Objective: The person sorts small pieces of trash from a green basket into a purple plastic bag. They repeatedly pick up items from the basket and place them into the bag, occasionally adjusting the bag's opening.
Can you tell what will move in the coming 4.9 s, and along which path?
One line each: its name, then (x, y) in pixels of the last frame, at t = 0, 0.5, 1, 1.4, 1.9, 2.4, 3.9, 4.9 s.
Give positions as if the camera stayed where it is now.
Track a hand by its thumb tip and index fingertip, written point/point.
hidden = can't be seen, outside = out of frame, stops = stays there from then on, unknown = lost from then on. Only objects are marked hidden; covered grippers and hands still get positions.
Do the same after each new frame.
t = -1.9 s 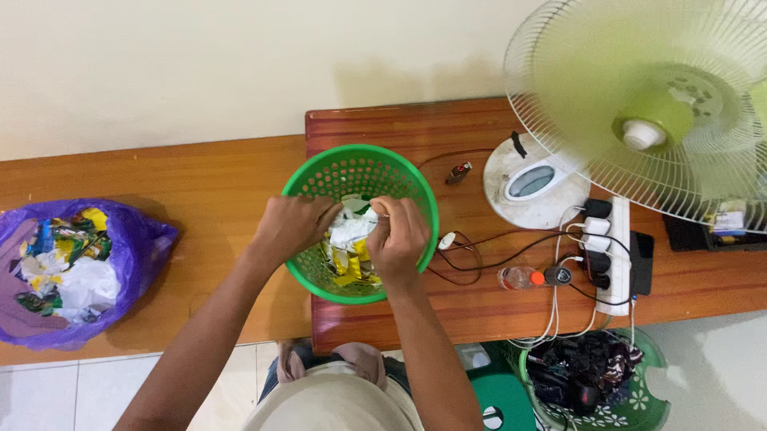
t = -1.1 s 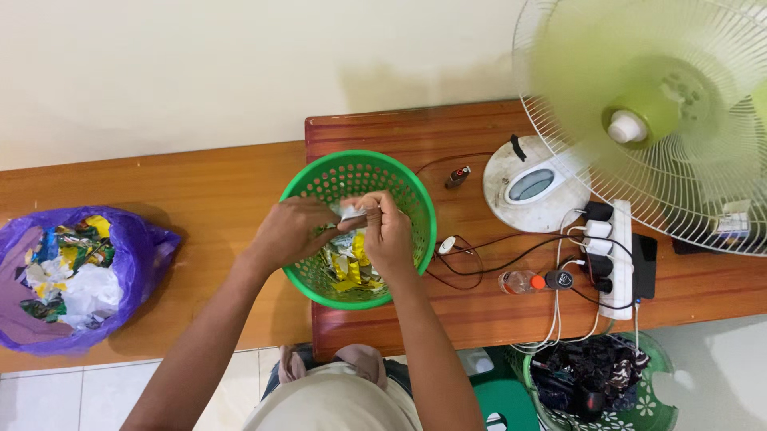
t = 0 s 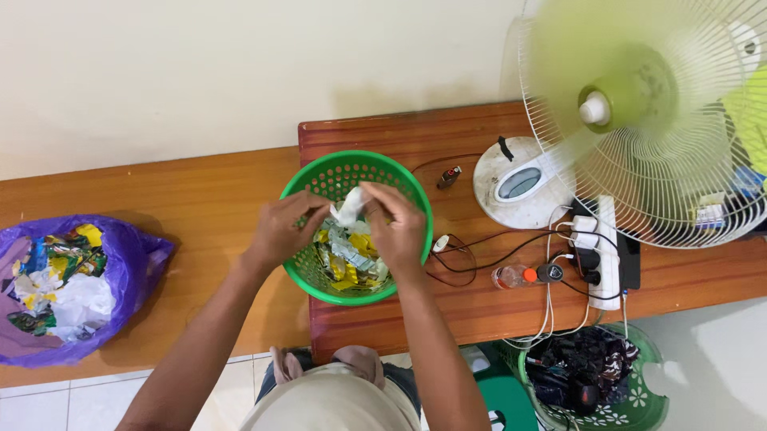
white-grey wrapper scrap: (349, 208) (344, 241) (314, 234) (191, 279) outside hidden hidden hidden
yellow and white wrapper scrap: hidden hidden hidden hidden hidden hidden (344, 211) (358, 223)
left hand: (330, 210)/(328, 204) (346, 242)/(352, 226) (293, 250)/(294, 236) (200, 281)/(185, 259) outside outside (334, 217)/(346, 195) (357, 232)/(357, 209)
right hand: (364, 197)/(362, 185) (372, 211)/(352, 208) (349, 223)/(368, 189) (189, 247)/(212, 198) (6, 282)/(23, 249) outside (342, 224)/(350, 196) (367, 235)/(366, 221)

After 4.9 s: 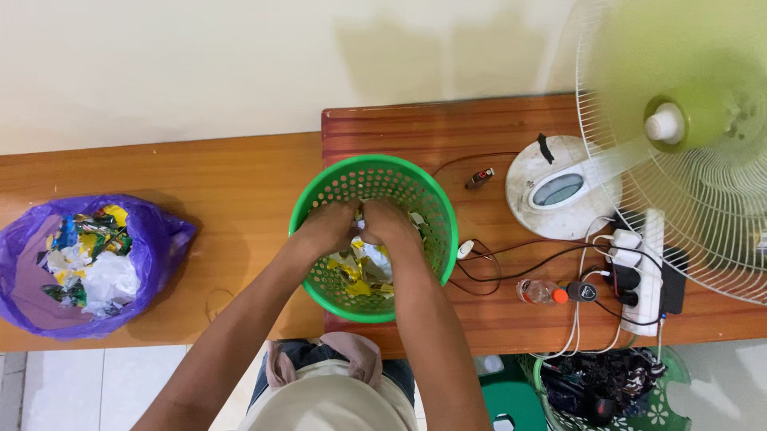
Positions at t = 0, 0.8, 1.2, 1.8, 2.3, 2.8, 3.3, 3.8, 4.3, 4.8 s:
yellow and white wrapper scrap: (360, 223) (358, 214) (356, 213) (355, 215) (363, 198) (349, 216) (367, 218) (350, 232) (225, 265) (13, 265)
left hand: (356, 234)/(359, 209) (345, 229)/(358, 181) (342, 225)/(359, 179) (350, 220)/(364, 179) (356, 198)/(362, 188) (345, 188)/(341, 188) (363, 198)/(372, 182) (352, 256)/(340, 230) (208, 291)/(185, 269) (40, 277)/outside
right hand: (369, 236)/(369, 220) (351, 224)/(351, 205) (348, 219)/(350, 202) (358, 229)/(361, 188) (364, 205)/(370, 196) (363, 218)/(363, 216) (386, 201)/(380, 182) (373, 222)/(354, 207) (209, 283)/(209, 268) (73, 310)/(65, 288)

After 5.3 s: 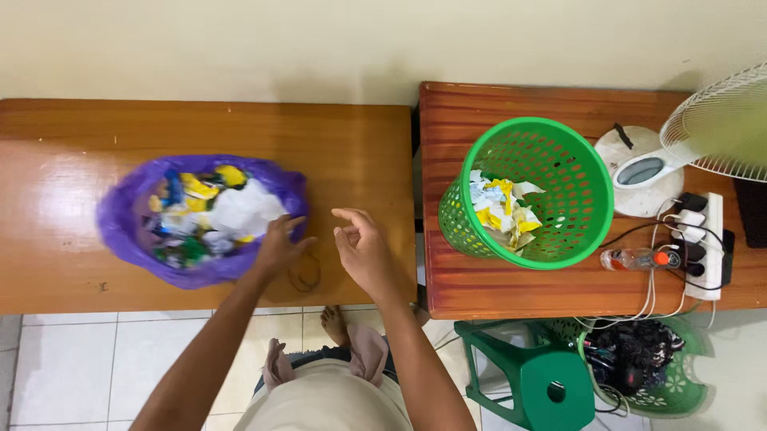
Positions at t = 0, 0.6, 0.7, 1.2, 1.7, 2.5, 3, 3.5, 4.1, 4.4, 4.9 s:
purple plastic bag: (201, 219) (304, 227) (308, 227) (315, 228) (317, 239) (332, 223) (328, 217) (316, 219) (290, 215) (290, 222) (293, 221)
left hand: (312, 243)/(302, 218) (300, 260)/(298, 223) (298, 253)/(293, 222) (310, 295)/(314, 283) (294, 235)/(292, 229) (262, 238)/(235, 200) (263, 227)/(237, 208) (238, 208)/(211, 183) (160, 192)/(153, 179) (167, 185)/(161, 170) (167, 192)/(159, 177)
right hand: (334, 229)/(334, 210) (343, 250)/(331, 227) (340, 253)/(326, 220) (327, 261)/(312, 235) (341, 250)/(337, 239) (385, 213)/(380, 193) (401, 209)/(404, 207) (407, 173)/(397, 174) (390, 172)/(393, 157) (383, 175)/(385, 157) (418, 174)/(413, 166)

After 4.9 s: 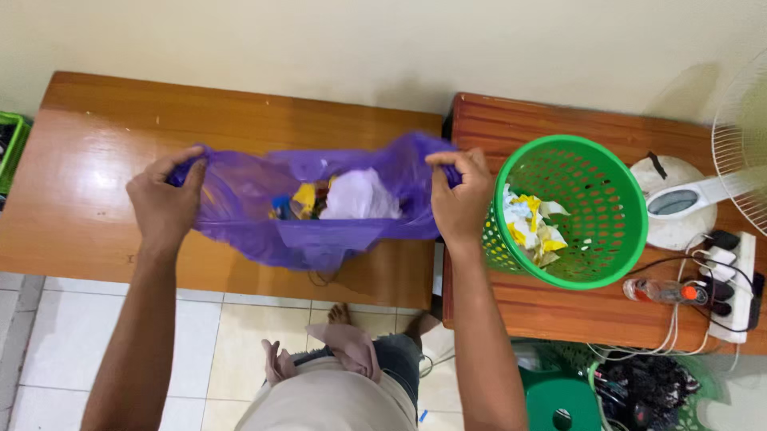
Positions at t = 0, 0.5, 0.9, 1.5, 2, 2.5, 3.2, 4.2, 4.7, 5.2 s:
purple plastic bag: (318, 204) (330, 223) (339, 224) (338, 248) (341, 214) (345, 209) (347, 197) (334, 219) (332, 227) (337, 247)
left hand: (199, 163)/(194, 148) (306, 247)/(317, 221) (315, 246)/(326, 221) (251, 205)/(268, 205) (259, 201)/(253, 190) (249, 194)/(250, 190) (280, 221)/(269, 188) (301, 215)/(301, 219) (281, 246)/(279, 245) (305, 199)/(309, 191)
right hand: (443, 170)/(440, 162) (354, 208)/(347, 200) (377, 214)/(365, 198) (414, 203)/(401, 198) (421, 198)/(418, 173) (449, 206)/(443, 198) (427, 222)/(431, 187) (355, 194)/(367, 181) (350, 186)/(352, 193) (394, 200)/(396, 193)

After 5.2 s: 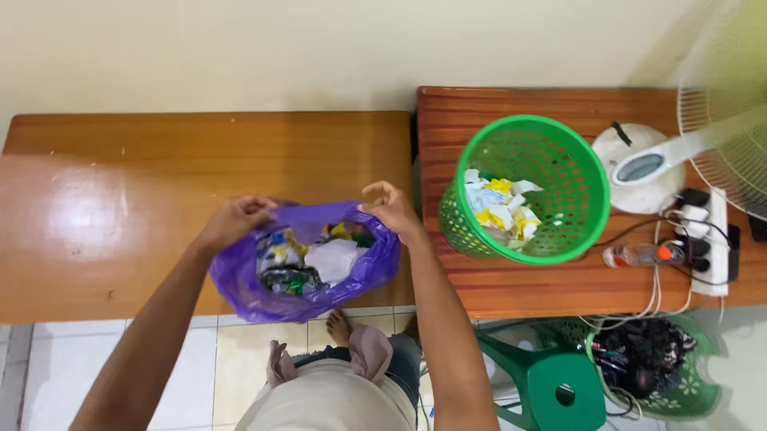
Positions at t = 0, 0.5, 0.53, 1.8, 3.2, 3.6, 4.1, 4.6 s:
purple plastic bag: (307, 260) (308, 259) (311, 260) (321, 235) stops
left hand: (269, 216)/(273, 207) (273, 236)/(275, 212) (273, 230)/(276, 213) (317, 235)/(311, 209) (520, 154)/(526, 146) (518, 157)/(522, 150) (519, 153)/(520, 151) (526, 152)/(531, 137)
right hand: (356, 206)/(359, 199) (348, 210)/(354, 214) (348, 206)/(354, 211) (339, 237)/(335, 220) (478, 212)/(471, 209) (468, 199)/(465, 190) (475, 223)/(467, 204) (489, 169)/(481, 163)

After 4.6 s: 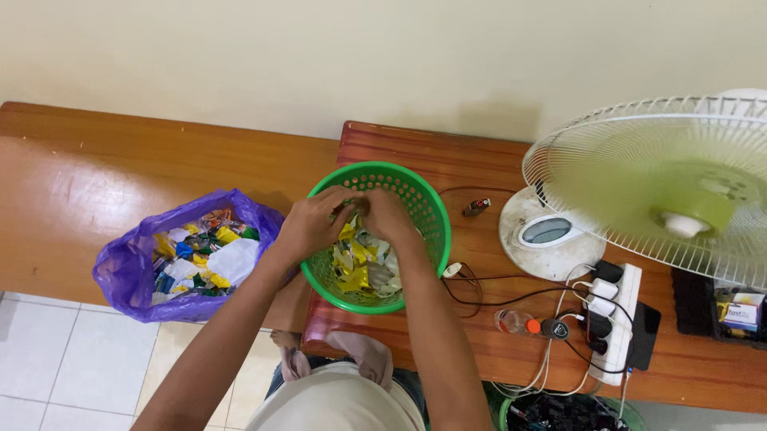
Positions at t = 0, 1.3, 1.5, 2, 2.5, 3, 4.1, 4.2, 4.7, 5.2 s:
small yellow wrapper scrap: (356, 207) (291, 199) (190, 217) (140, 272) hidden hidden hidden hidden hidden hidden
left hand: (352, 207)/(360, 193) (226, 218)/(226, 205) (161, 238)/(162, 226) (93, 273)/(91, 257) (83, 251)/(27, 214) (259, 233)/(232, 181) (374, 214)/(381, 201) (375, 215)/(382, 206) (371, 211)/(385, 196) (375, 212)/(386, 205)
right hand: (364, 214)/(360, 206) (287, 202)/(286, 187) (183, 226)/(187, 208) (130, 284)/(131, 251) (111, 263)/(121, 215) (284, 229)/(306, 192) (376, 267)/(376, 256) (377, 264)/(377, 255) (385, 237)/(387, 233) (388, 221)/(389, 209)

